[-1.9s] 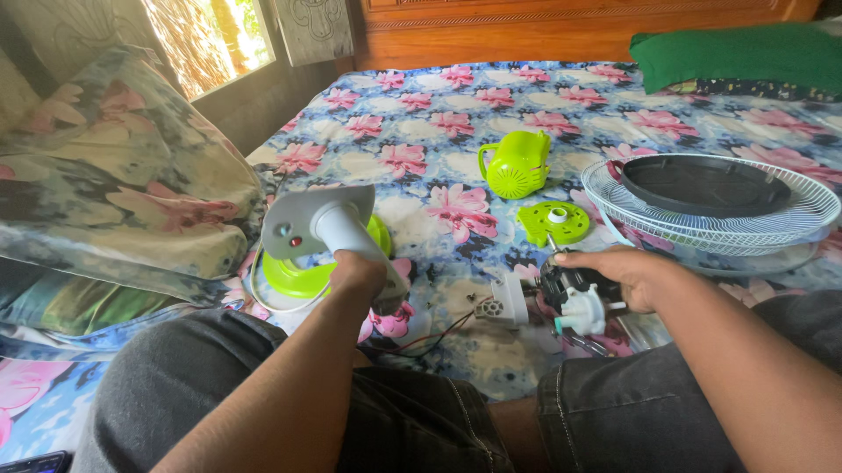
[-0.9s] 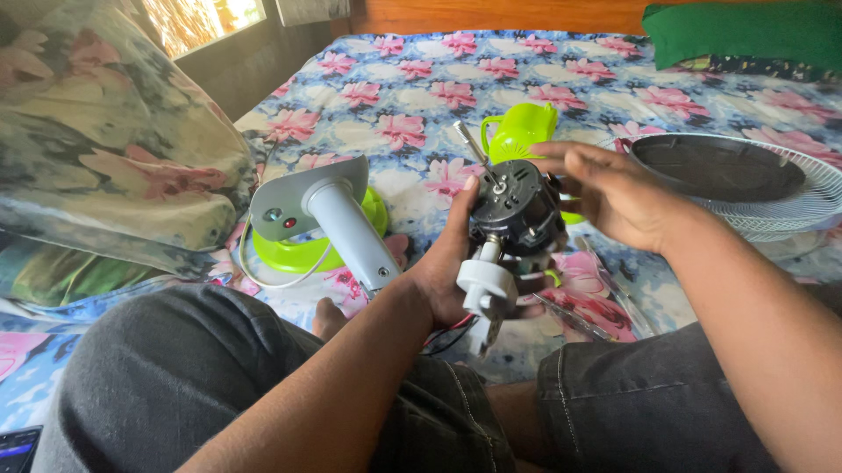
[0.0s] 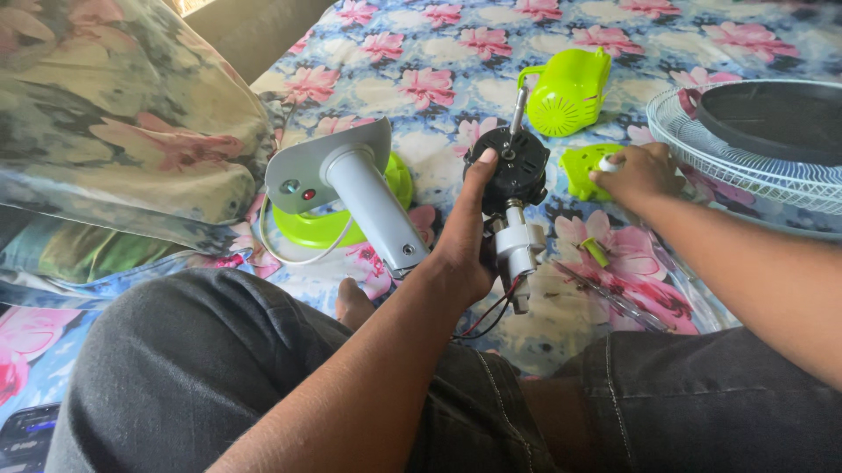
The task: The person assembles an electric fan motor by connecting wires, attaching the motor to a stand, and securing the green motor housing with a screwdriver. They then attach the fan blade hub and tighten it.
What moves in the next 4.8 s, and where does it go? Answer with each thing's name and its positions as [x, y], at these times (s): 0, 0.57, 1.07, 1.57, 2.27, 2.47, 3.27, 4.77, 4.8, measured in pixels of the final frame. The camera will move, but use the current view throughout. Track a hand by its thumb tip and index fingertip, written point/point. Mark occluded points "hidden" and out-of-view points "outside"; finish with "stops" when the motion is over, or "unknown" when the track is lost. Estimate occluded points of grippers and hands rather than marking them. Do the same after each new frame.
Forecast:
black fan motor with white bracket: [508, 176] [494, 167] [509, 176] [513, 179] [508, 174] [507, 174] [449, 165] [487, 246] [489, 245]
left hand: [487, 155]/[526, 182] [471, 146]/[511, 170] [498, 161]/[491, 172] [505, 167]/[491, 173] [496, 163]/[486, 170] [492, 162]/[485, 171] [410, 154]/[475, 168] [495, 192]/[447, 187] [492, 193]/[449, 187]
right hand: [592, 179]/[615, 164] [554, 179]/[547, 190] [522, 206]/[528, 207] [521, 209]/[519, 210] [511, 217]/[511, 221] [512, 217]/[511, 224] [489, 241]/[503, 221] [584, 250]/[592, 265] [594, 265]/[605, 277]

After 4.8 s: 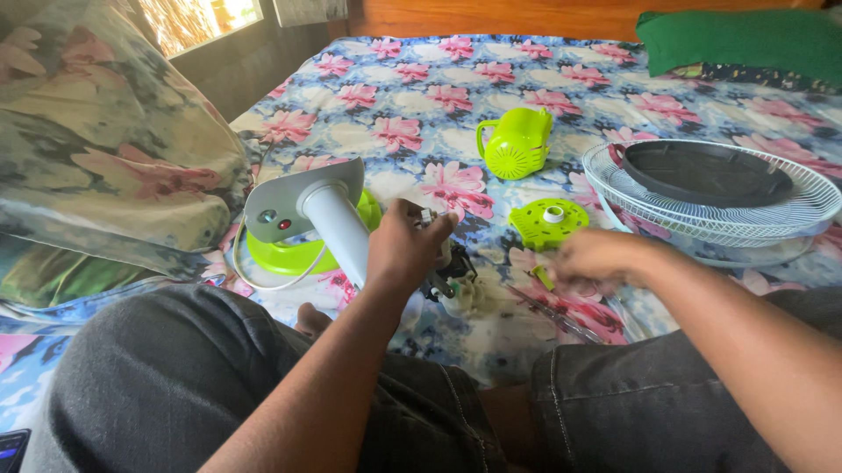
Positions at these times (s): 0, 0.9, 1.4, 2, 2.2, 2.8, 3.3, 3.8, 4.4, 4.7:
black fan motor with white bracket: [450, 263] [467, 260] [468, 261] [469, 259] [470, 262] [471, 257] stops
thin screwdriver: [563, 318] [525, 241] [526, 235] [524, 225] [523, 210] [521, 210] [521, 203] stops
left hand: [451, 218]/[415, 213] [455, 224]/[441, 215] [455, 224]/[442, 216] [462, 222]/[435, 216] [463, 219]/[441, 224] [464, 215]/[442, 222] [463, 213]/[443, 216] [468, 213]/[447, 218] stops
right hand: [540, 281]/[550, 291] [532, 242]/[523, 253] [538, 229]/[522, 247] [528, 222]/[538, 235] [530, 215]/[525, 210] [529, 212]/[532, 215] [529, 218]/[533, 199] stops

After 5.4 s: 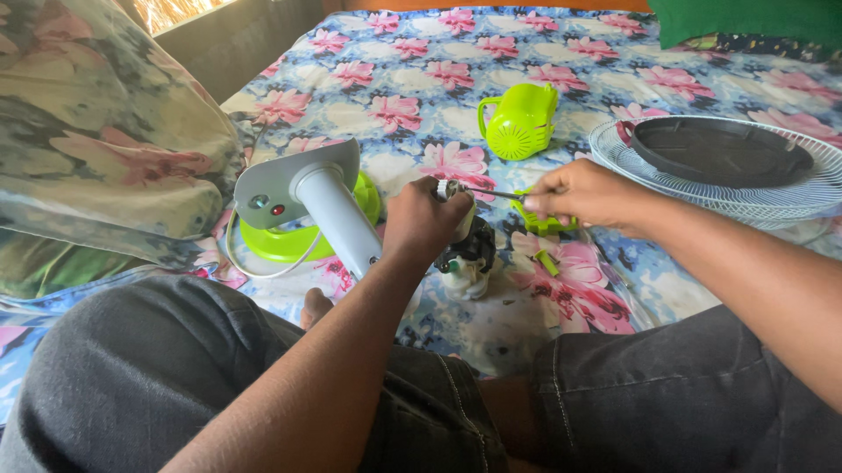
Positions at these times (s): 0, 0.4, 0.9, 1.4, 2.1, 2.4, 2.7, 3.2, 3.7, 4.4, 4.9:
black fan motor with white bracket: [472, 244] [473, 249] [474, 247] [476, 249] [480, 251] [482, 254] [494, 255] [508, 256] [506, 182] [504, 213] [487, 210]
thin screwdriver: [525, 198] [531, 205] [529, 204] [539, 217] [542, 218] [550, 226] [581, 310] [563, 329] stops
left hand: [467, 196]/[446, 197] [475, 203]/[450, 199] [476, 204]/[450, 201] [478, 206]/[453, 199] [486, 205]/[456, 198] [489, 212]/[463, 201] [499, 233]/[478, 201] [523, 222]/[501, 203] [435, 137]/[438, 142] [462, 164]/[516, 227] [474, 188]/[477, 193]
right hand: [526, 201]/[528, 211] [537, 201]/[531, 217] [531, 215]/[525, 218] [527, 203]/[519, 227] [526, 204]/[523, 224] [530, 213]/[537, 230] [549, 305]/[540, 298] [541, 293]/[539, 296] [539, 174]/[500, 181] [536, 245]/[496, 165] [554, 204]/[574, 189]

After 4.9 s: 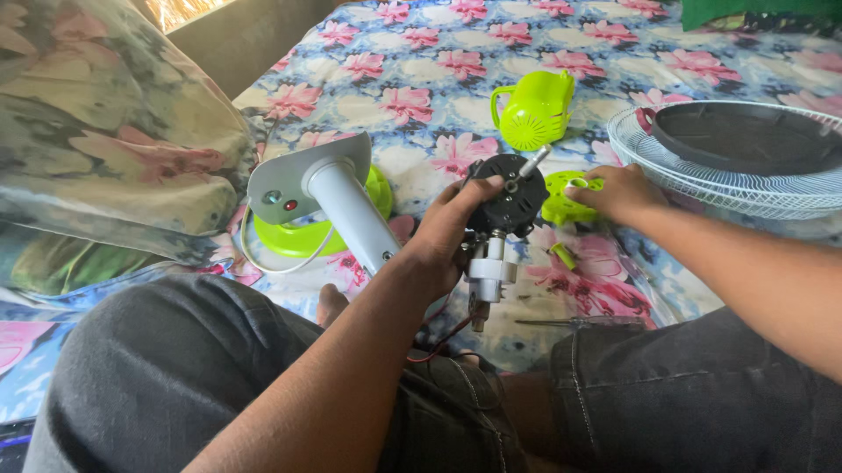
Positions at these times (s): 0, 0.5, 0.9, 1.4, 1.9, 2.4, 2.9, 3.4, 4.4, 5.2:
black fan motor with white bracket: [504, 204] [357, 115] [277, 60] [441, 167] [499, 211] [510, 258] [509, 273] [507, 213] [523, 258] [491, 208]
green slotted motor cover plate: [568, 197] [562, 200] [562, 200] [590, 152] [587, 123] [519, 193] [522, 220] [546, 179] [538, 185] [529, 161]
left hand: [491, 182]/[493, 186] [302, 111]/[367, 98] [191, 11]/[291, 27] [413, 133]/[453, 160] [482, 187]/[486, 186] [480, 187]/[506, 195] [478, 193]/[508, 194] [480, 163]/[485, 194] [463, 174]/[521, 192] [449, 171]/[515, 188]
right hand: [573, 197]/[594, 180] [578, 206]/[596, 181] [564, 211]/[581, 186] [621, 140]/[632, 121] [646, 83]/[620, 80] [546, 148]/[537, 143] [552, 188]/[545, 182] [570, 148]/[556, 143] [558, 150]/[557, 152] [550, 155]/[543, 122]

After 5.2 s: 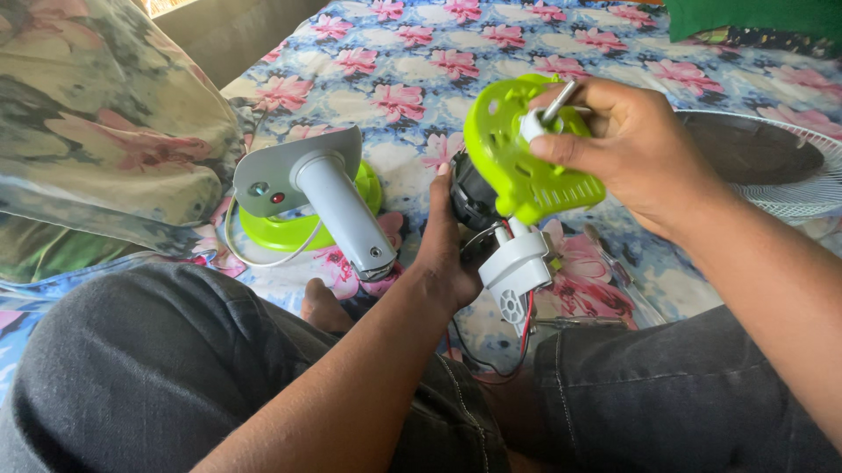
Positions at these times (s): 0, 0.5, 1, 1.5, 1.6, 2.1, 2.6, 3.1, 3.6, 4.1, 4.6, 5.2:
black fan motor with white bracket: [482, 204] [495, 190] [486, 214] [502, 246] [503, 248] [500, 248] [503, 241] [494, 216] [492, 194] [505, 177] [491, 219] [508, 255]
green slotted motor cover plate: [530, 147] [614, 74] [515, 142] [497, 163] [494, 166] [501, 165] [501, 157] [513, 146] [528, 147] [546, 139] [519, 156] [509, 166]
left hand: [440, 165]/[506, 185] [437, 168]/[510, 186] [436, 167]/[513, 188] [428, 161]/[511, 166] [428, 159]/[513, 165] [432, 160]/[514, 168] [438, 159]/[511, 180] [450, 160]/[518, 181] [452, 164]/[521, 188] [460, 152]/[491, 182] [448, 161]/[508, 183] [443, 154]/[523, 161]
right hand: [543, 151]/[536, 117] [630, 48]/[598, 34] [526, 136]/[530, 122] [526, 161]/[511, 134] [527, 161]/[510, 131] [531, 151]/[516, 119] [531, 148]/[515, 121] [540, 141]/[534, 124] [556, 147]/[549, 120] [578, 134]/[560, 116] [542, 155]/[532, 133] [520, 171]/[522, 130]

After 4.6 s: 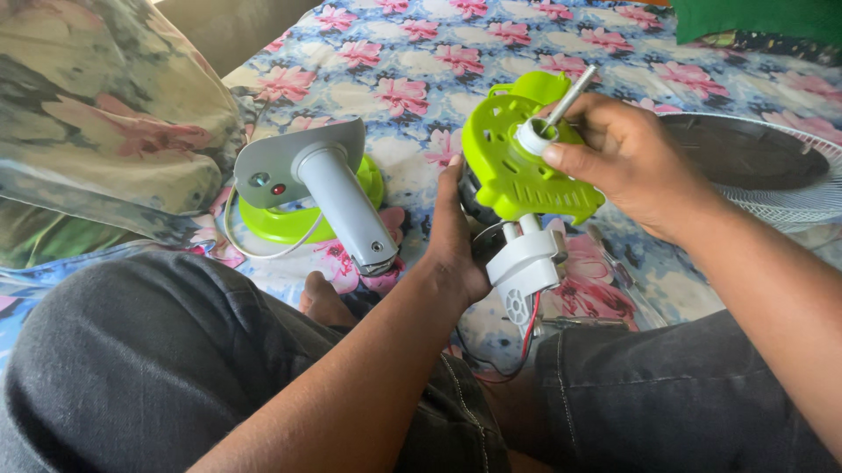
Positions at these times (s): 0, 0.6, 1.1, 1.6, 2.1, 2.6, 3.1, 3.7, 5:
black fan motor with white bracket: [497, 218] [514, 255] [517, 266] [517, 262] [517, 266] [518, 269] [519, 266] [521, 268] [519, 259]
green slotted motor cover plate: [529, 155] [520, 165] [518, 174] [528, 168] stops
left hand: [455, 158]/[515, 182] [451, 151]/[533, 161] [459, 151]/[534, 159] [456, 149]/[535, 158] [455, 153]/[524, 155] [456, 152]/[529, 155] [458, 157]/[534, 163] [459, 152]/[540, 167] [459, 160]/[539, 177]
right hand: [553, 155]/[543, 132] [531, 170]/[534, 129] [538, 185]/[528, 134] [534, 178]/[529, 125] [535, 184]/[531, 129] [529, 184]/[531, 132] [529, 182]/[534, 142] [535, 184]/[531, 129] [524, 178]/[535, 145]

